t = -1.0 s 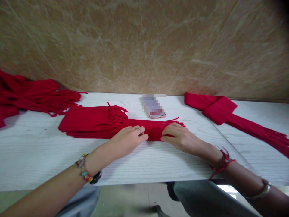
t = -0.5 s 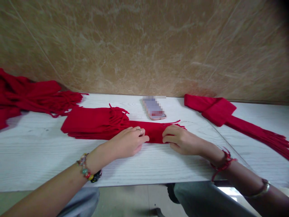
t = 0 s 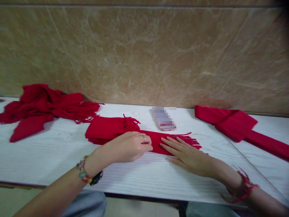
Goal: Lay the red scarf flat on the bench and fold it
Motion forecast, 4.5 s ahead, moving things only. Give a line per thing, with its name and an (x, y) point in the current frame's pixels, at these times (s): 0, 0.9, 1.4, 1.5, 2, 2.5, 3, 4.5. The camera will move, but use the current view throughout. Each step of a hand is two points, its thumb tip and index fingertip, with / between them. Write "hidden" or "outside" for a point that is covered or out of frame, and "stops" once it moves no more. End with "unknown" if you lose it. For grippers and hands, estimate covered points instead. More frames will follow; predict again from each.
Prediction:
red fringed scarf: (135, 131) (128, 141) (139, 136) (140, 137) (149, 137) (150, 137) (145, 136) (137, 134)
left hand: (143, 147)/(147, 149) (105, 128)/(119, 130) (101, 129)/(112, 131) (101, 136)/(112, 138) (141, 144)/(144, 145) (141, 147)/(144, 148) (148, 159)/(154, 147) (149, 141)/(156, 136)
right hand: (168, 160)/(158, 147) (169, 161)/(158, 148) (199, 152)/(188, 142) (202, 152)/(190, 143) (172, 147)/(167, 146) (177, 148)/(170, 148) (176, 159)/(164, 148) (193, 139)/(190, 132)

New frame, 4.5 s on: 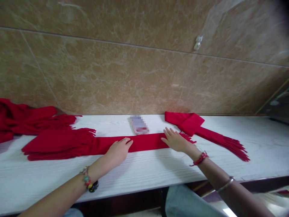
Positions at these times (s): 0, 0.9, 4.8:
left hand: (126, 147)/(133, 142) (129, 153)/(134, 143) (137, 145)/(142, 145)

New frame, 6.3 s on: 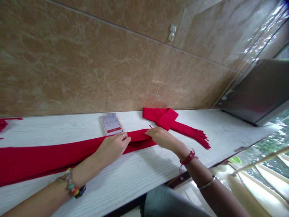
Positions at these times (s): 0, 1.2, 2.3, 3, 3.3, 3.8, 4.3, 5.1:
red fringed scarf: (81, 149) (81, 152) (73, 154) (69, 152) (68, 153) (69, 155) (69, 156) (75, 151)
left hand: (124, 141)/(126, 142) (130, 153)/(136, 146) (122, 150)/(123, 146) (113, 150)/(121, 152) (113, 156)/(121, 157) (124, 158)/(129, 146) (119, 154)/(129, 145) (130, 159)/(139, 151)
right hand: (151, 138)/(144, 136) (169, 132)/(162, 135) (154, 139)/(149, 141) (154, 143)/(153, 146) (154, 143)/(149, 145) (150, 142)/(143, 140) (150, 140)/(141, 138) (157, 142)/(150, 143)

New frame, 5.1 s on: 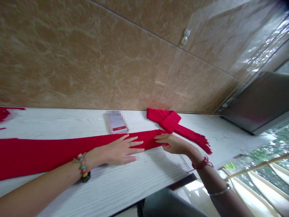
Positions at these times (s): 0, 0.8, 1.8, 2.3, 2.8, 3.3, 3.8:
red fringed scarf: (81, 146) (79, 148) (67, 151) (73, 149) (73, 149) (74, 150) (76, 150)
left hand: (136, 159)/(144, 151) (129, 161)/(137, 152) (126, 162)/(135, 151) stops
right hand: (162, 144)/(155, 144) (165, 137)/(159, 138) (164, 137)/(160, 139) (160, 137)/(153, 136) (160, 136)/(153, 135) (163, 145)/(157, 147) (162, 150)/(160, 155)

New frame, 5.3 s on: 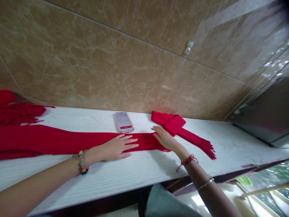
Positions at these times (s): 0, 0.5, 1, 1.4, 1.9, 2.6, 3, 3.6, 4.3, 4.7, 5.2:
red fringed scarf: (90, 140) (90, 144) (89, 146) (77, 147) (68, 146) (72, 146) (74, 146) (75, 147) (79, 146) stops
left hand: (130, 155)/(139, 148) (123, 161)/(131, 147) (59, 153)/(70, 148) (44, 153)/(59, 150) (44, 151)/(48, 153) (37, 147)/(38, 151) (35, 146)/(38, 150) (37, 158)/(44, 155) (39, 142)/(44, 147) (38, 145)/(49, 148) (48, 146)/(50, 152)
right hand: (156, 135)/(152, 131) (147, 139)/(145, 128) (123, 155)/(119, 140) (87, 154)/(85, 150) (79, 153)/(79, 154) (84, 156)/(85, 154) (90, 149)/(88, 152) (81, 161)/(81, 156) (89, 150)/(90, 154) (92, 149)/(92, 152) (88, 149)/(92, 154)

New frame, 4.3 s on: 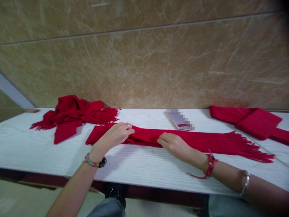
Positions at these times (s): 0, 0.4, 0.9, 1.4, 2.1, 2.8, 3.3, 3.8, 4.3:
left hand: (127, 131)/(129, 136) (126, 134)/(132, 136) (131, 134)/(133, 139) (132, 140)/(138, 142) (144, 140)/(147, 139) (136, 140)/(141, 137) (137, 135)/(135, 136) (139, 138)/(141, 133) (138, 138)/(137, 136)
right hand: (160, 142)/(160, 145) (161, 141)/(160, 143) (160, 140)/(161, 146) (161, 146)/(158, 145) (165, 150)/(156, 147) stops

